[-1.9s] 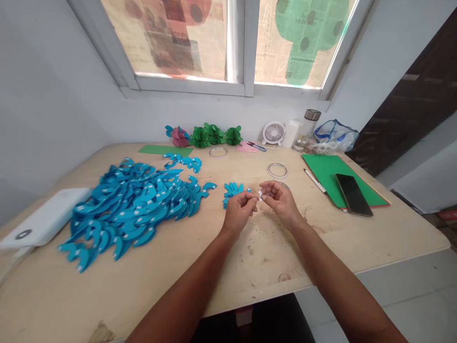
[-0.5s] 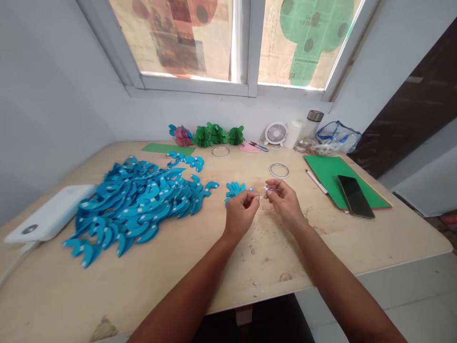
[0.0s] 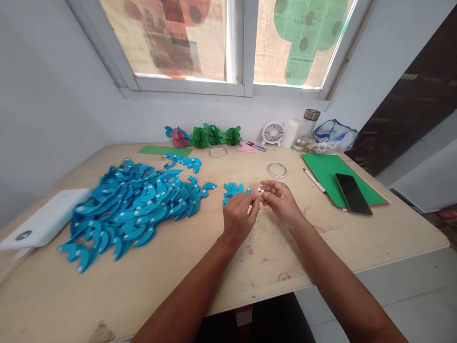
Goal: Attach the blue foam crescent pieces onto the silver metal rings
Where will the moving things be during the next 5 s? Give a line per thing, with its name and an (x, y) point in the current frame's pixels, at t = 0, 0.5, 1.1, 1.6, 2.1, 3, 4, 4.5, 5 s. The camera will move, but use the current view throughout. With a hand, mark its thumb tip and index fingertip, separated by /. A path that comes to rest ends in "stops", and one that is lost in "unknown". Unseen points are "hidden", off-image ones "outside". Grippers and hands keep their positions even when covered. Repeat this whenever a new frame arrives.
left hand: (255, 201)/(259, 201) (258, 202)/(262, 200) (258, 201)/(261, 199) (257, 201)/(260, 197) (256, 200)/(259, 199) (252, 194)/(252, 194) (257, 199)/(255, 197) (236, 194)/(240, 192) (232, 197)/(235, 194)
right hand: (263, 195)/(262, 184) (262, 196)/(263, 184) (262, 196)/(263, 183) (262, 196)/(264, 183) (260, 196)/(263, 184) (262, 192)/(260, 186) (262, 192)/(264, 202) (267, 185)/(265, 196) (264, 187)/(263, 198)

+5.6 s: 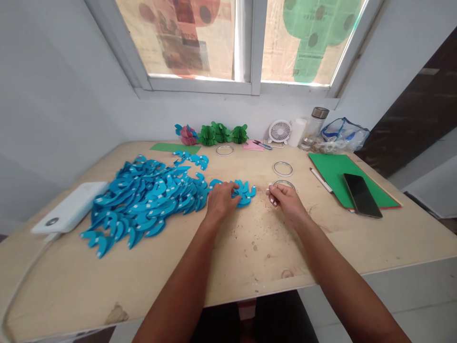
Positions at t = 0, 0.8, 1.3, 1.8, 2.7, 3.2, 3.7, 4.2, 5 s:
blue foam crescent piece: (247, 198) (254, 195) (254, 187) (256, 186) (261, 182) (263, 181) (264, 181) (265, 181) (268, 182)
left hand: (236, 196)/(239, 190) (246, 204)/(246, 203) (254, 197)/(251, 199) (257, 194)/(254, 196) (255, 193)/(255, 198) (258, 194)/(258, 198) stops
right hand: (269, 185)/(268, 195) (268, 186)/(266, 196) (267, 188)/(266, 197) (261, 196)/(258, 203) (263, 193)/(260, 197) (261, 195)/(260, 199) stops

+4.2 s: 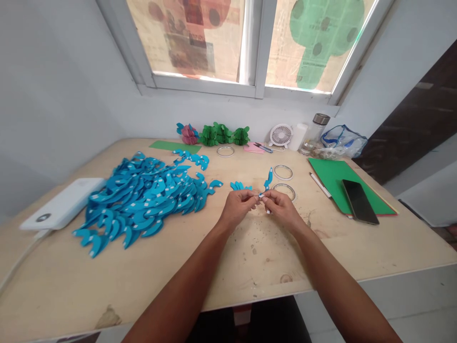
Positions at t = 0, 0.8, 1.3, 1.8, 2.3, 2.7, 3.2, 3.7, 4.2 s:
right hand: (262, 199)/(261, 204) (261, 200)/(259, 204) (262, 200)/(260, 203) (263, 199)/(260, 202) (262, 200)/(260, 203) (261, 200)/(258, 203) (263, 198)/(263, 205) (269, 192)/(265, 198) (266, 194)/(263, 200)

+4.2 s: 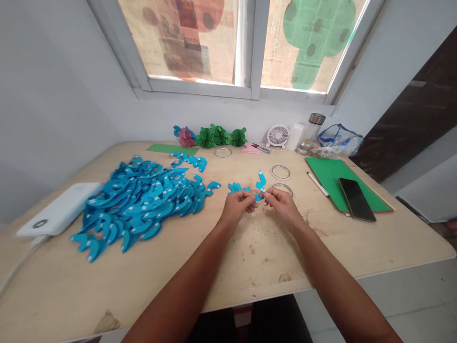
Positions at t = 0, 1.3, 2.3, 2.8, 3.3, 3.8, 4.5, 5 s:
blue foam crescent piece: (260, 187) (249, 198) (255, 211) (263, 201) (260, 203) (261, 201) (258, 203) (254, 207)
left hand: (255, 197)/(255, 202) (252, 195)/(249, 187) (263, 201)/(264, 188) (268, 210)/(263, 188) (260, 203)/(261, 187) (267, 208)/(264, 188) (258, 200)/(260, 190) (261, 196)/(262, 195)
right hand: (264, 194)/(261, 200) (256, 206)/(252, 208) (262, 195)/(261, 200) (267, 191)/(267, 196) (263, 194)/(262, 199) (264, 192)/(266, 199) (261, 195)/(263, 201) (259, 198)/(263, 204)

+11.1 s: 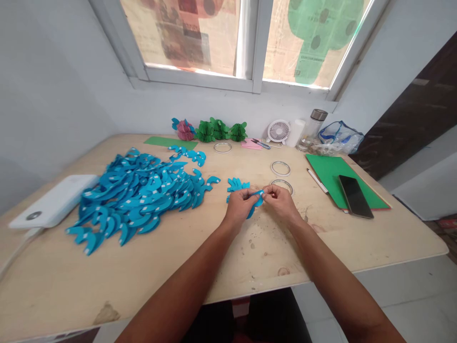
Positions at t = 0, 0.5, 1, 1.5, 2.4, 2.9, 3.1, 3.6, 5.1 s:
blue foam crescent piece: (256, 203) (257, 201) (261, 199) (253, 192) stops
left hand: (262, 196)/(260, 200) (261, 196)/(261, 200) (261, 199)/(259, 204) (254, 191)/(254, 190) (255, 191)/(254, 186) (255, 193)/(256, 186) (255, 194)/(257, 186) (255, 194)/(254, 184) (255, 194)/(253, 184)
right hand: (262, 196)/(263, 197) (263, 195)/(264, 196) (269, 189)/(269, 192) (270, 190)/(269, 183) (260, 196)/(257, 184) (262, 199)/(256, 186) (262, 198)/(255, 185) (262, 195)/(255, 185) (261, 194)/(255, 187)

